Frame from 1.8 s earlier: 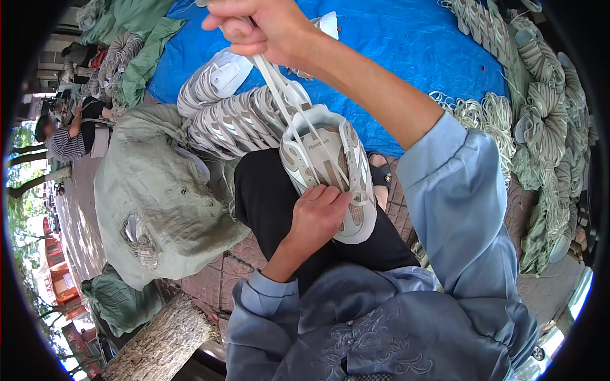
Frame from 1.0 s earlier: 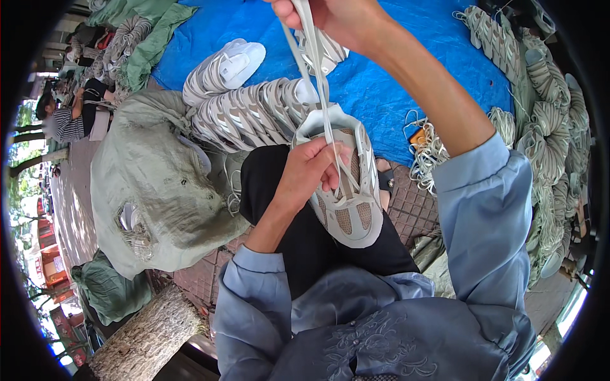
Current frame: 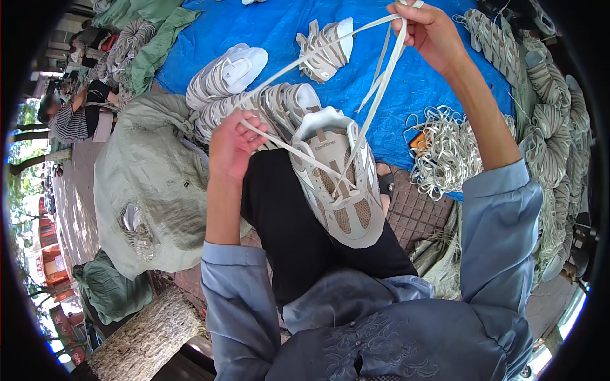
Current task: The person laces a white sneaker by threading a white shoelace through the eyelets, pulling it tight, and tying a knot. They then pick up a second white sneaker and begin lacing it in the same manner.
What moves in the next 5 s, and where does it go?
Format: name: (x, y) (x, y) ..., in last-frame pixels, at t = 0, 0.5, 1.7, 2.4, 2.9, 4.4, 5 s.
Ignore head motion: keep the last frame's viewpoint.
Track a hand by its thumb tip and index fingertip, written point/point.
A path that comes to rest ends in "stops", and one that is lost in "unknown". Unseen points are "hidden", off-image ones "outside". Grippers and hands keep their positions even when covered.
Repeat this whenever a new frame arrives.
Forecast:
white and beige sneaker upper: (338, 178) (338, 178) (331, 193) (333, 187) stops
white flat shoelace: (340, 178) (340, 180) (329, 205) (323, 209) (332, 205) (342, 189) (405, 217)
left hand: (235, 111)/(246, 114) (133, 183)/(125, 184) (315, 197)/(314, 194) (270, 204)/(272, 194) (248, 214)/(247, 213) (241, 148)/(248, 142) (315, 109)/(321, 104)
right hand: (400, 6)/(394, 12) (439, 86)/(437, 66) (351, 203)/(340, 200) (348, 202)/(342, 197) (371, 181)/(366, 177) (497, 76)/(494, 72) unknown

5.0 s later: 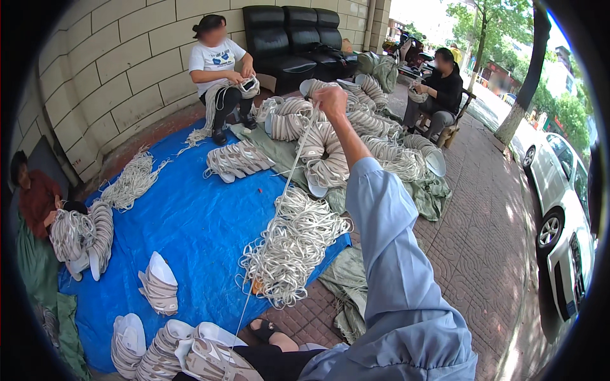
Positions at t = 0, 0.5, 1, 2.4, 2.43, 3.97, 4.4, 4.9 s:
white flat shoelace: (233, 351) (234, 356) outside (231, 376) (231, 375) (234, 371) stops
left hand: (166, 340)/(167, 334) (153, 335)/(152, 329) unknown
right hand: (314, 97)/(314, 96) (330, 86)/(329, 87) (336, 79)/(334, 77) (219, 370)/(213, 365) (218, 370)/(213, 366) (216, 367)/(217, 367) (213, 360)/(216, 361) (223, 361)/(221, 360)

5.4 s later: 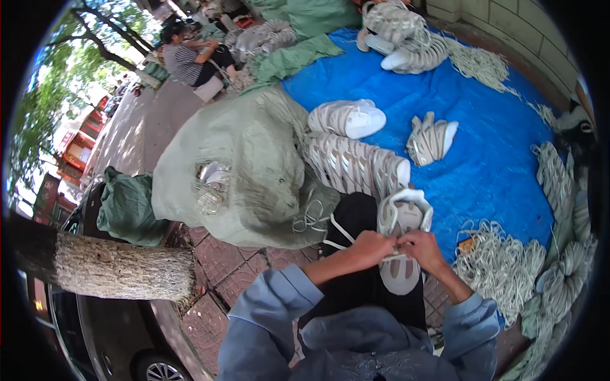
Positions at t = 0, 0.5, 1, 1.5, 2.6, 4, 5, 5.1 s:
white and beige sneaker upper: (402, 240) (393, 244) (387, 243) (386, 242) (386, 241) (399, 246) (390, 247) (391, 247)
white flat shoelace: (397, 253) (397, 257) (405, 255) (410, 257) (408, 256) (410, 235) (394, 248) (393, 247)
left hand: (389, 250)/(386, 245) (388, 247)/(384, 244) (407, 240)/(405, 239) (412, 243)/(409, 245) (412, 246)/(411, 245) (162, 194)/(164, 198) (384, 262)/(385, 248) (387, 265)/(388, 254)
right hand: (402, 250)/(400, 243) (405, 252)/(404, 246) (414, 256)/(414, 253) (421, 255)/(423, 254) (418, 253)/(420, 244) (551, 192)/(548, 192) (408, 255)/(406, 247) (408, 251)/(405, 246)

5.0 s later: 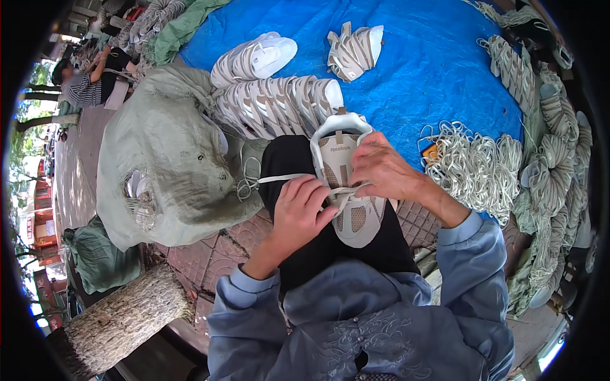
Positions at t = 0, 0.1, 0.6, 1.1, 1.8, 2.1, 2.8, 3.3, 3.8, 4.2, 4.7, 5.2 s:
white flat shoelace: (343, 191) (341, 192) (345, 189) (343, 188) (342, 186) (344, 186) (347, 182) stops
left hand: (337, 212)/(331, 196) (342, 214)/(337, 203) (334, 195)/(336, 191) (320, 188)/(322, 189) (312, 198)/(318, 191) (321, 195)/(318, 193) (323, 193)/(333, 178) (329, 193)/(335, 173) (332, 190)/(337, 180) (333, 196)/(334, 192) (332, 185)/(332, 175) (333, 182)/(329, 177)
right hand: (363, 194)/(357, 186) (363, 189)/(356, 185) (360, 172)/(354, 172) (360, 174)/(350, 166) (370, 177)/(366, 168) (372, 176)/(371, 171) (443, 127)/(441, 121) (476, 118)/(468, 112) (469, 55)/(461, 48) (423, 85)/(417, 81) (473, 50)/(468, 41) (374, 192)/(369, 187)

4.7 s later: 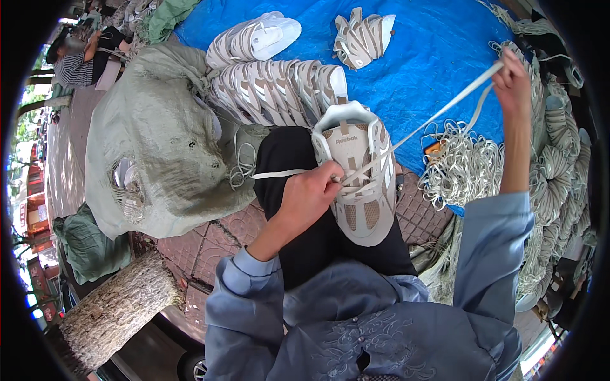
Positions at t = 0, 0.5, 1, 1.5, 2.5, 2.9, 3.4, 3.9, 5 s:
white flat shoelace: (354, 178) (353, 182) (352, 182) (353, 187) (355, 190) (354, 185) (349, 185) (354, 184) (354, 183)
left hand: (335, 185)/(336, 173) (337, 182)/(334, 175) (337, 174)/(333, 173) (339, 195)/(342, 189) (345, 194)/(348, 184) (338, 182)/(335, 177) (306, 180)/(308, 177) (308, 163)/(311, 155) (95, 220)/(98, 218)
right hand: (498, 58)/(494, 48) (380, 195)/(376, 189) (374, 187)/(370, 182) (371, 197)/(372, 192) (369, 199)/(372, 196) (377, 200)/(379, 195) (374, 189)/(374, 186) (394, 165)/(383, 153) (477, 126)/(469, 116)

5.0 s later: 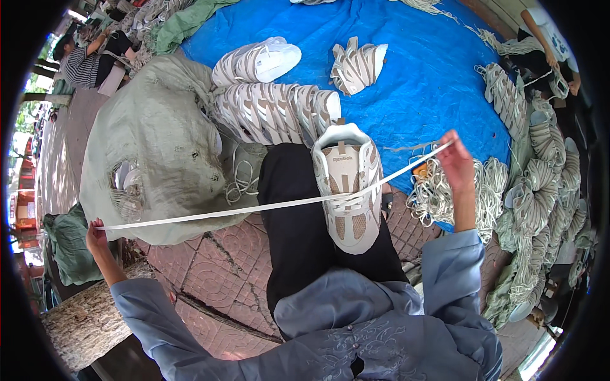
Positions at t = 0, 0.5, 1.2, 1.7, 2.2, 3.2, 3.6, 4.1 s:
white and beige sneaker upper: (348, 189) (348, 189) (348, 189) (352, 187) (363, 191) (353, 189) stops
white flat shoelace: (348, 196) (337, 214) (348, 200) (336, 202) (366, 207) (349, 211) (363, 197) (366, 196)
left hand: (89, 221)/(91, 219) (73, 237)/(75, 234) (190, 162)/(192, 158) (324, 194)/(323, 194) (347, 203)/(352, 189) (339, 195)/(334, 194) (359, 183)/(358, 182) (364, 178)/(362, 179)

